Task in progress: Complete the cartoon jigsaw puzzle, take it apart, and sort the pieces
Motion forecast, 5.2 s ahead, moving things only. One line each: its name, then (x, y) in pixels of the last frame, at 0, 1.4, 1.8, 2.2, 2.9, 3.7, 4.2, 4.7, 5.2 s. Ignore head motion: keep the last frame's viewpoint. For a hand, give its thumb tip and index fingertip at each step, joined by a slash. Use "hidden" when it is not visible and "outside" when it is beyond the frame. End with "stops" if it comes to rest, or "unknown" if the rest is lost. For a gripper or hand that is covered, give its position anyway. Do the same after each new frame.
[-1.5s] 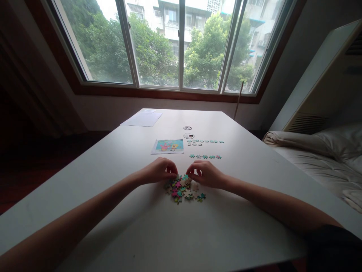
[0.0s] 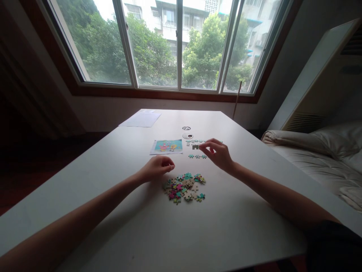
green jigsaw edge piece: (196, 147) (204, 144) stops
green jigsaw edge piece: hidden hidden hidden (165, 186) (168, 178) (184, 161) (197, 144) (197, 144) (209, 142)
left hand: (174, 167)/(173, 169) (161, 180)/(161, 180) (160, 193)/(161, 186) (162, 192)/(163, 187) (168, 181)/(166, 179) (182, 168)/(180, 169) (176, 166)/(173, 167) stops
right hand: (202, 149)/(200, 148) (207, 144)/(207, 144) (208, 145)/(208, 144) (203, 153)/(202, 154) (191, 170)/(190, 169) (192, 164)/(190, 164) (205, 145)/(203, 146) (204, 146)/(202, 146) (212, 144)/(212, 145)

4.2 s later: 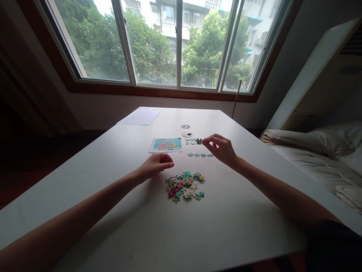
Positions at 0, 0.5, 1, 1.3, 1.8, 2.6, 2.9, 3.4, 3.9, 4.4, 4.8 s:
green jigsaw edge piece: (199, 141) (199, 142) (210, 141) stops
dark green jigsaw piece: hidden hidden hidden hidden hidden hidden (171, 177) (177, 171) (188, 171) (189, 167) (188, 162)
left hand: (175, 165)/(172, 166) (175, 165)/(172, 166) (175, 167)/(173, 168) (174, 168)/(173, 169) (173, 169)/(173, 169) (170, 178)/(172, 176) (171, 180)/(174, 177) (175, 172)/(173, 172) (187, 171)/(184, 171) (188, 166)/(189, 168) (188, 167)/(184, 171)
right hand: (206, 144)/(203, 144) (205, 145)/(202, 144) (212, 143)/(213, 143) (212, 143)/(213, 144) (213, 143)/(213, 143) (203, 153)/(204, 153) (200, 164)/(200, 164) (196, 167)/(198, 167) (193, 171)/(192, 170) (195, 168)/(193, 168) (195, 169)/(193, 162)

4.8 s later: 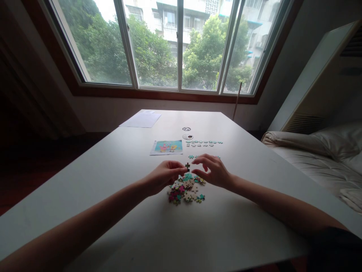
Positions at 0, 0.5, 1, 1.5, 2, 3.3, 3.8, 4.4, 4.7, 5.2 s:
dark green jigsaw piece: (188, 166) (191, 162) (198, 151) (204, 144) (216, 146) stops
teal jigsaw piece: hidden hidden hidden hidden hidden (180, 179) (182, 176) (188, 175) (189, 175) (198, 155)
left hand: (188, 170)/(184, 174) (188, 169)/(188, 171) (181, 168)/(178, 169) (179, 169)/(178, 171) (173, 174)/(174, 174) (178, 181)/(180, 178) (180, 178)/(179, 176) (188, 176)/(187, 176) (189, 177)/(188, 176) (167, 180)/(169, 176)
right hand: (194, 173)/(193, 165) (196, 169)/(194, 160) (202, 157)/(200, 149) (207, 148)/(205, 143) (217, 147)/(217, 145) (199, 167)/(197, 167) (195, 174)/(192, 174) (193, 179)/(190, 175) (194, 178)/(191, 176) (204, 158)/(202, 157)

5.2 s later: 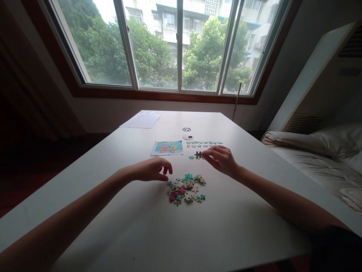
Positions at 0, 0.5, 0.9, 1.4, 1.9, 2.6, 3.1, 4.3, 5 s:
teal jigsaw piece: (199, 155) (214, 148) (223, 158) (224, 159) (227, 160) (230, 161) stops
turquoise jigsaw piece: (171, 184) (171, 184) (170, 184) (172, 185) (171, 177) (203, 189) (208, 190) (237, 157) (240, 163)
left hand: (168, 180)/(170, 176) (165, 183)/(170, 181) (166, 183)/(171, 183) (168, 184)/(172, 186) (167, 179)/(166, 178) (200, 190)/(198, 189) (205, 193)/(203, 190) (176, 185)/(178, 188) (178, 197)/(182, 198)
right hand: (205, 158)/(203, 157) (218, 150)/(218, 151) (226, 157)/(226, 159) (226, 158)/(224, 158) (221, 157)/(220, 158) (210, 193)/(207, 191) (213, 191)/(211, 190) (240, 157)/(239, 156) (243, 161)/(242, 161)

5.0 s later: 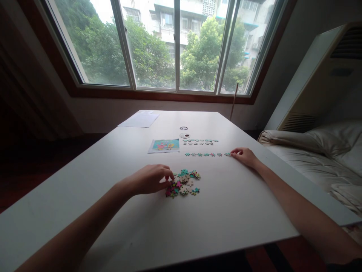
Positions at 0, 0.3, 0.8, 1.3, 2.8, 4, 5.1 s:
dark multicolored jigsaw piece: hidden hidden (170, 182) (188, 165) (201, 156) (211, 151) (214, 143)
left hand: (169, 183)/(173, 184) (169, 183)/(172, 185) (167, 183)/(168, 185) (188, 169)/(183, 173) (186, 169)/(183, 171) (174, 171)/(176, 173) (170, 170)/(171, 173)
right hand: (232, 154)/(232, 154) (230, 155)/(230, 155) (230, 153)/(229, 153) (193, 175)/(193, 164) (205, 164)/(205, 156) (214, 158)/(214, 151) (215, 145)/(216, 143)

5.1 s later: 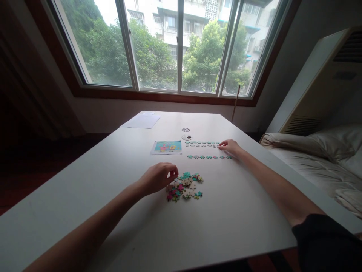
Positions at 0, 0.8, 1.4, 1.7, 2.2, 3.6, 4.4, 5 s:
teal and pink jigsaw piece: hidden (179, 186) (184, 177) (193, 183) (194, 183) (212, 157) (239, 159) (238, 159)
left hand: (176, 175)/(176, 178) (178, 187)/(179, 188) (181, 178)/(181, 179) (190, 184)/(190, 187) (192, 186)/(192, 188) (181, 178)/(181, 182) stops
right hand: (220, 148)/(220, 146) (207, 174)/(205, 175) (202, 181)/(199, 181) (197, 186)/(196, 185) (198, 184)/(198, 184) (219, 161)/(215, 157) (241, 159)/(241, 160) (242, 160)/(241, 160)

